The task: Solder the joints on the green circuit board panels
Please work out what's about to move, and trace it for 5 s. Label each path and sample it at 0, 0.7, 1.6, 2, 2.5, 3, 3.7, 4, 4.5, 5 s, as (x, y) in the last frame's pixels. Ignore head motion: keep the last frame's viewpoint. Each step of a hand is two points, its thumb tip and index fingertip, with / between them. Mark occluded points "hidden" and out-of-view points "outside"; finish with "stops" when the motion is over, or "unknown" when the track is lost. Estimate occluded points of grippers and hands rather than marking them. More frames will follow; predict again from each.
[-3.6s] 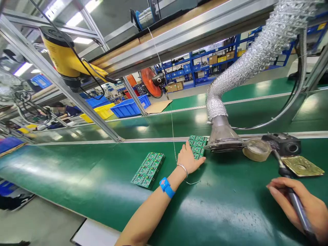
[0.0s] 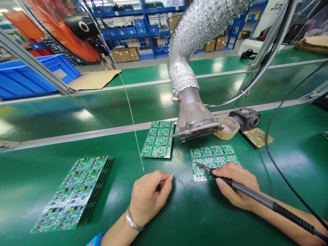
soldering iron: (249, 192) (249, 192) (252, 191) (261, 187) (258, 189) (271, 183) (266, 184) (269, 183) (268, 183) (271, 183)
solder wire: (136, 137) (141, 132) (143, 130) (152, 123) (152, 116) (155, 113) (148, 116) stops
left hand: (169, 176)/(168, 183) (176, 175)/(174, 181) (182, 176)/(180, 180) (188, 175)/(185, 185) (192, 173)/(187, 184) (196, 173)/(194, 180) (198, 171)/(194, 181) (198, 171)/(194, 180) (199, 171)/(195, 180) (201, 171)/(197, 179)
right hand: (220, 180)/(214, 175) (220, 179)/(215, 175) (222, 177)/(217, 174) (231, 174)/(226, 171) (227, 176)/(222, 173) (238, 170)/(237, 167) (231, 171)/(230, 169) (234, 170)/(234, 169) (232, 171)/(232, 170) (236, 171)/(236, 170)

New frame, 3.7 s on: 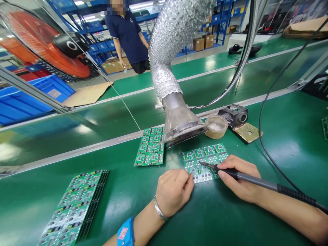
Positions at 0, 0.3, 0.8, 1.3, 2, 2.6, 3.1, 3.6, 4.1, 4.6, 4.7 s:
soldering iron: (254, 180) (257, 180) (256, 179) (259, 180) (260, 181) (261, 180) (272, 171) (269, 173) (265, 174) (270, 173) (271, 173)
solder wire: (137, 126) (137, 125) (137, 125) (136, 124) (135, 124) (139, 123) (145, 122) (140, 127) (139, 131) stops
left hand: (190, 174)/(186, 185) (190, 174)/(187, 184) (191, 174)/(188, 184) (193, 174)/(190, 183) (196, 172)/(194, 177) (198, 173)/(200, 173) (194, 172)/(197, 176) (204, 171)/(205, 174) (206, 170)/(206, 170) (209, 169)/(209, 168) (209, 168)/(210, 168)
right hand: (221, 171)/(220, 170) (224, 170)/(222, 169) (222, 171)/(221, 170) (227, 170)/(226, 169) (228, 171)/(227, 169) (228, 169)/(227, 169) (239, 164)/(238, 161) (236, 167)/(234, 164) (236, 168)/(234, 164) (239, 166)/(237, 164) (239, 167)/(237, 164)

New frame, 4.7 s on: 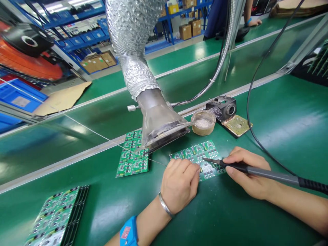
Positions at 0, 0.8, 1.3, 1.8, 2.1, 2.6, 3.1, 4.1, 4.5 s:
soldering iron: (261, 172) (268, 172) (268, 179) (259, 193) (278, 170) (279, 168) (281, 168) (286, 165) (288, 167)
solder wire: (112, 141) (107, 141) (110, 139) (98, 145) (104, 142) (116, 138) (117, 140) (116, 142) (115, 142)
left hand: (198, 171)/(199, 169) (202, 166)/(204, 163) (205, 173)/(205, 172) (193, 184)/(197, 180) (215, 209)/(214, 216) (199, 185)/(197, 192) (201, 181)/(199, 188) (205, 177)/(204, 177) (206, 176)/(205, 174)
right hand: (228, 166)/(226, 165) (232, 165)/(230, 163) (241, 172)/(234, 167) (233, 173)/(228, 176) (244, 158)/(239, 152) (239, 162)/(237, 159) (240, 161)/(239, 158) (248, 158)/(247, 157) (245, 159)/(244, 158)

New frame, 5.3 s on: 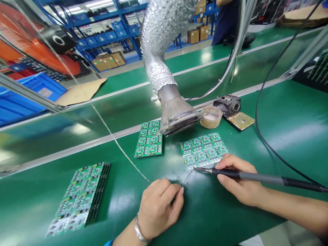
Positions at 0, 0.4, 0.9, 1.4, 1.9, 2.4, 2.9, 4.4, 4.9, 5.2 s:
soldering iron: (256, 178) (243, 182) (242, 183) (241, 181) (245, 180) (248, 178) (260, 175) stops
solder wire: (114, 138) (114, 138) (117, 136) (122, 136) (125, 136) (126, 134) (131, 131) (135, 128) (137, 125) (138, 126)
left hand: (180, 190)/(180, 192) (179, 188)/(179, 191) (181, 185)/(181, 188) (185, 184)/(185, 185) (189, 183)/(189, 182) (189, 182)/(190, 177) (198, 180)/(200, 178) (199, 174)/(200, 173) (201, 172)/(201, 173) (203, 171)/(203, 170)
right hand: (220, 175)/(220, 172) (213, 177)/(211, 173) (215, 176)/(213, 173) (216, 175)/(213, 172) (221, 174)/(218, 172) (222, 173)/(220, 171) (230, 170)/(230, 168) (229, 171)/(229, 168) (234, 170)/(233, 167) (232, 171)/(231, 168)

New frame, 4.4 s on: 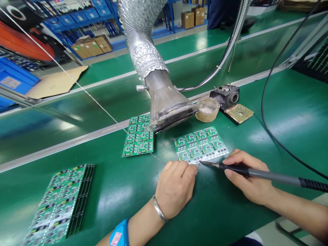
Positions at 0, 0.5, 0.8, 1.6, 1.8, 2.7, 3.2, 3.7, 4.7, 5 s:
soldering iron: (260, 174) (262, 173) (261, 174) (261, 197) (273, 172) (273, 172) (276, 172) (275, 172) (289, 172) (295, 166)
solder wire: (118, 124) (121, 120) (122, 121) (106, 138) (108, 137) (125, 130) (126, 128) (128, 127) (126, 127) (140, 113)
left hand: (195, 173)/(195, 171) (197, 170)/(197, 170) (198, 169)/(199, 168) (196, 188)/(197, 189) (204, 203)/(201, 210) (193, 185)/(192, 196) (197, 183)/(195, 194) (201, 180)/(197, 190) (205, 183)/(204, 186) (218, 179)/(212, 191)
right hand: (227, 169)/(226, 165) (231, 167)/(231, 165) (230, 168)/(229, 166) (232, 176)/(227, 178) (244, 163)/(240, 161) (238, 166)/(235, 163) (242, 165)/(241, 163) (240, 164)/(238, 163) (254, 162)/(252, 161) (261, 159)/(260, 156)

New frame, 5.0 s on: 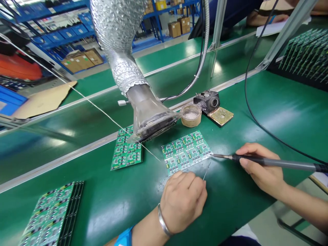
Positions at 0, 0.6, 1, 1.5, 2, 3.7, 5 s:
soldering iron: (266, 162) (266, 165) (268, 166) (269, 166) (276, 165) (264, 166) (227, 167)
solder wire: (120, 127) (118, 133) (117, 131) (117, 133) (120, 129) (89, 131) (73, 142)
green circuit board panel: (186, 152) (186, 152) (186, 152) (186, 152) (186, 152) (199, 167) (188, 159)
left hand: (201, 182)/(196, 195) (200, 175)/(195, 187) (203, 174)/(197, 185) (204, 171)/(200, 179) (208, 168)/(203, 176) (201, 186)/(191, 177) (159, 188)/(159, 197)
right hand: (240, 158)/(238, 156) (231, 161)/(230, 159) (237, 160)/(237, 159) (235, 160)/(234, 159) (239, 158)/(238, 158) (238, 157)/(233, 149) (205, 159)/(194, 152)

